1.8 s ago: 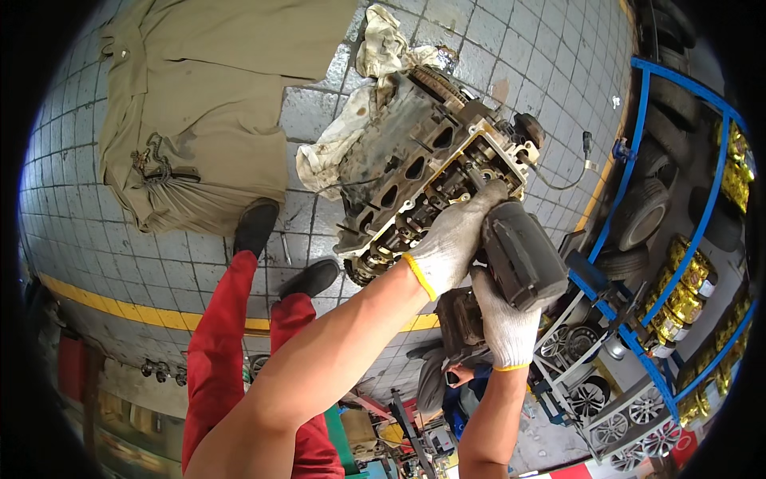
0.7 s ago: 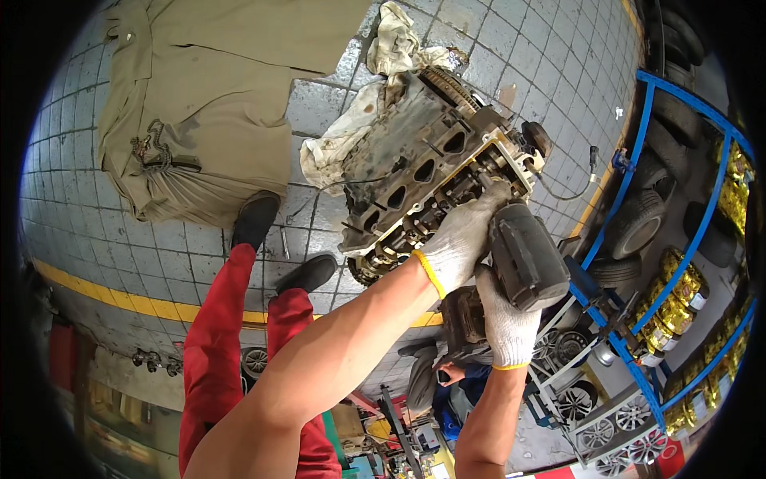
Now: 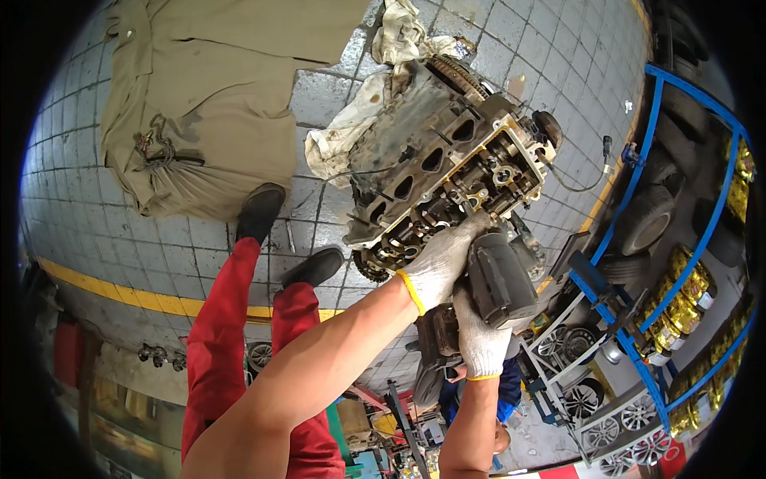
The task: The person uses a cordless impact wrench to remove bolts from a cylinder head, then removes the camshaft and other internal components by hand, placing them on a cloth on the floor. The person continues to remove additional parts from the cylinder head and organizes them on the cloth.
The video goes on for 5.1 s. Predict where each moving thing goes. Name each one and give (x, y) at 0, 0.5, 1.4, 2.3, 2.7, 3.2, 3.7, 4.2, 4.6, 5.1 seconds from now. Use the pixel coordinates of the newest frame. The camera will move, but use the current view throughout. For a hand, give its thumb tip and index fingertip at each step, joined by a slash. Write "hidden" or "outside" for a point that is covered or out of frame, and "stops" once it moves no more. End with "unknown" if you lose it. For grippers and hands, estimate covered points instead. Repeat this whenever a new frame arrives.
cordless impact wrench: (496, 281) (495, 290) (482, 275) (479, 305) (447, 303) (443, 305) (436, 306) (442, 317) (449, 308) (452, 311)
left hand: (482, 214)/(495, 232) (483, 221)/(496, 236) (469, 204)/(484, 218) (471, 232)/(485, 250) (434, 237)/(448, 254) (430, 236)/(452, 247) (420, 234)/(444, 253) (428, 243)/(451, 265) (443, 245)/(459, 262) (448, 246)/(459, 264)
right hand: (458, 293)/(474, 275) (459, 296)/(470, 280) (443, 287)/(458, 272) (438, 313)/(454, 295) (411, 309)/(427, 288) (408, 313)/(421, 291) (403, 313)/(414, 293) (407, 322)/(425, 299) (415, 313)/(431, 293) (414, 316)/(435, 292)

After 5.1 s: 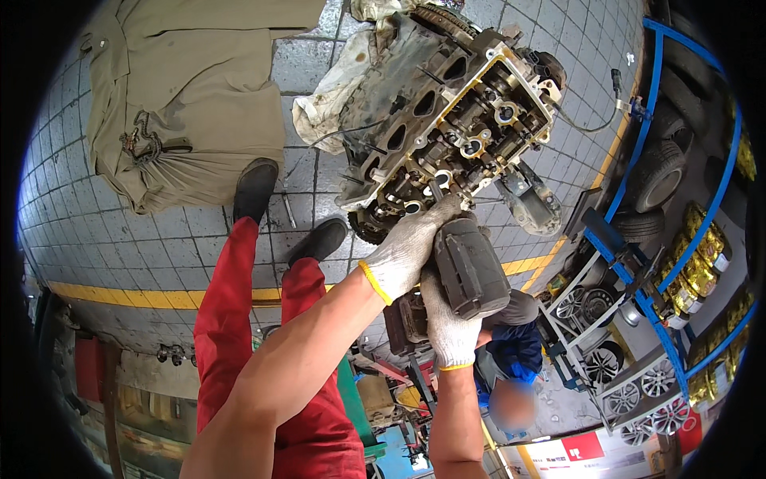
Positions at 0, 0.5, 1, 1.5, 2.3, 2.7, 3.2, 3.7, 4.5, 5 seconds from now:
cordless impact wrench: (464, 271) (460, 272) (463, 267) (468, 273) (413, 289) (412, 289) (416, 299) (424, 292) (428, 296) (425, 330)
left hand: (453, 198)/(467, 217) (452, 200)/(465, 217) (442, 193)/(466, 211) (448, 195)/(470, 214) (401, 218)/(418, 233) (395, 218)/(421, 229) (399, 224)/(419, 241) (417, 225)/(432, 242) (414, 224)/(432, 243) (425, 263)/(438, 288)
right hand: (422, 280)/(444, 251) (415, 279)/(433, 256) (440, 286)/(452, 255) (431, 284)/(439, 266) (378, 299)/(392, 277) (381, 301)/(391, 280) (389, 306)/(399, 284) (389, 298)/(402, 280) (396, 306)/(406, 288) (390, 329)/(401, 312)

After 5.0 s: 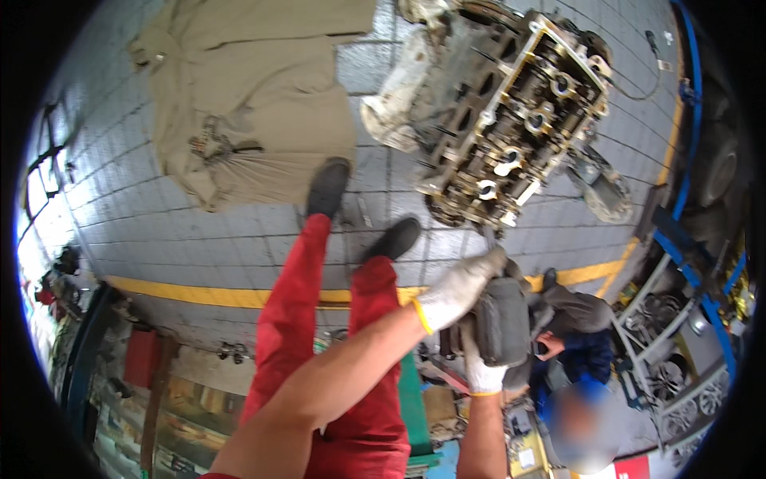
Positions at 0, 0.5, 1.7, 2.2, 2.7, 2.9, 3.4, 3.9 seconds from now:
cordless impact wrench: (499, 321) (446, 316) (466, 265) (462, 264) (474, 264) (468, 262) (467, 265) (466, 277)
left hand: (501, 248)/(513, 277) (488, 311)/(478, 318) (384, 246)/(379, 233) (389, 203)/(393, 187) (357, 164)/(358, 152) (363, 179)/(368, 169) (438, 189)/(469, 205) (430, 196)/(467, 214)
right hand: (462, 322)/(475, 304) (421, 339)/(442, 330) (462, 277)/(471, 278) (462, 279)/(463, 282) (473, 267)/(474, 281) (467, 264)/(468, 278) (466, 269)/(473, 285) (491, 222)/(517, 220)

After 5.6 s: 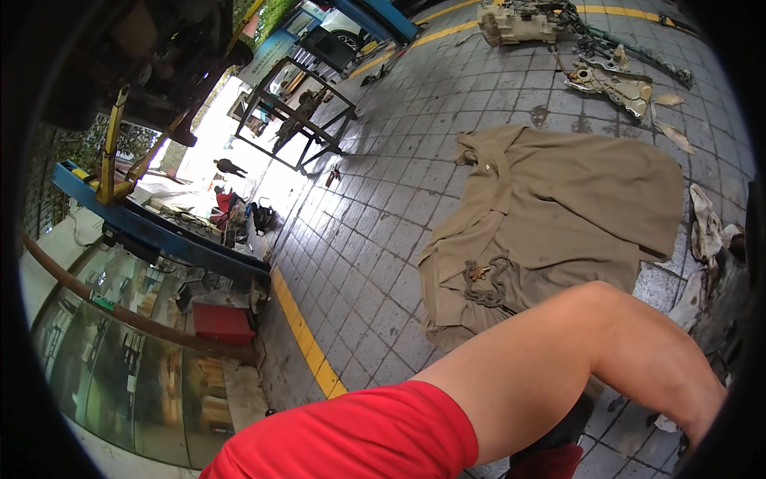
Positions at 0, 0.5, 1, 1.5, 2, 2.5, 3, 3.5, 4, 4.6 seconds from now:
long camshaft bearing cap: hidden hidden hidden (583, 315) (521, 321) (505, 297) (455, 270) stops

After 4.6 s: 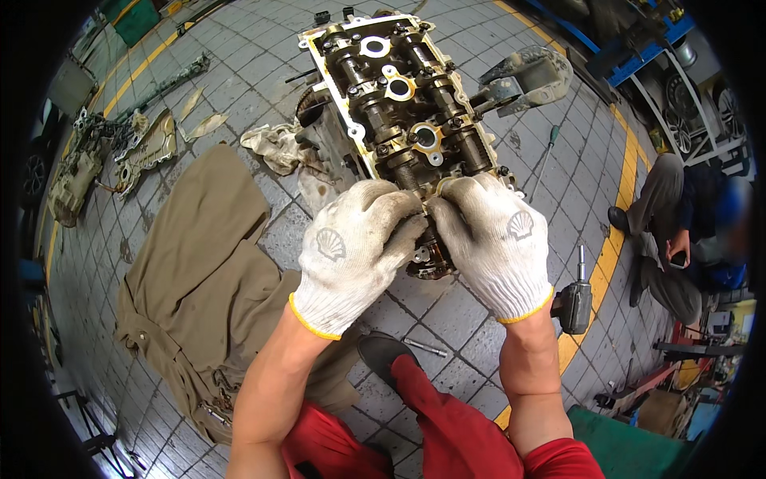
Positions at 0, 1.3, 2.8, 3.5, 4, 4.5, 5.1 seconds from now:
small camshaft bearing cap: (424, 201) (425, 197) hidden hidden hidden hidden (188, 334)
left hand: (402, 239)/(408, 212) (407, 229)/(411, 202) (389, 136)/(395, 121) (450, 135)/(447, 119) (442, 144)/(436, 126) (397, 141)/(389, 124) (199, 329)/(197, 319)
right hand: (439, 205)/(450, 194) (437, 216)/(443, 177) (405, 205)/(419, 188) (456, 189)/(470, 163) unknown

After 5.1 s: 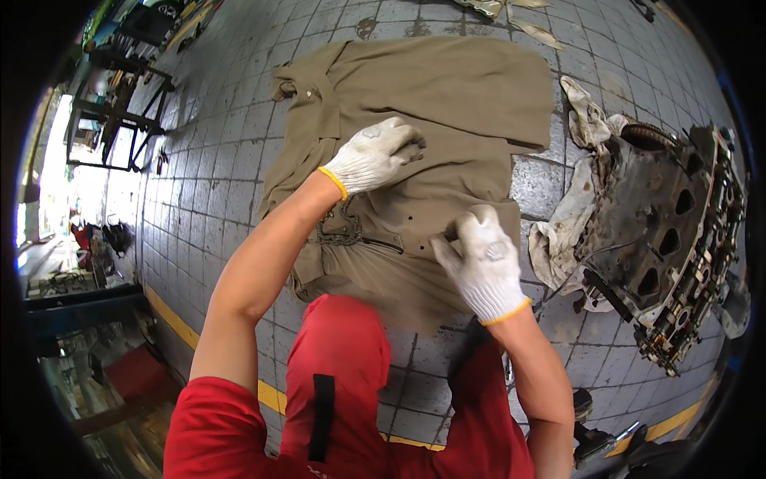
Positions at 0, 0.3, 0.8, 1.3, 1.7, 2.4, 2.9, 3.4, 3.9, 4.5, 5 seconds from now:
small camshaft bearing cap: (412, 146) (369, 172) (370, 192) (376, 208) stops
left hand: (416, 152)/(419, 143) (377, 173)/(379, 166) (378, 195)/(382, 189) (376, 206)/(381, 200) (363, 207)/(377, 196) (493, 125)/(503, 108) (706, 206)/(707, 185) (711, 208)/(707, 186) (708, 217)/(716, 194) (596, 188)/(601, 156) (365, 289)/(365, 282)
right hand: (439, 242)/(459, 232) (393, 236)/(407, 224) (371, 220)/(386, 206) (384, 223)/(394, 199) (403, 227)/(416, 203) (455, 240)/(483, 203) (744, 278)/(739, 285) (722, 211)/(720, 215) (723, 200)/(724, 211) (726, 204)/(728, 219) (728, 192)/(735, 201)

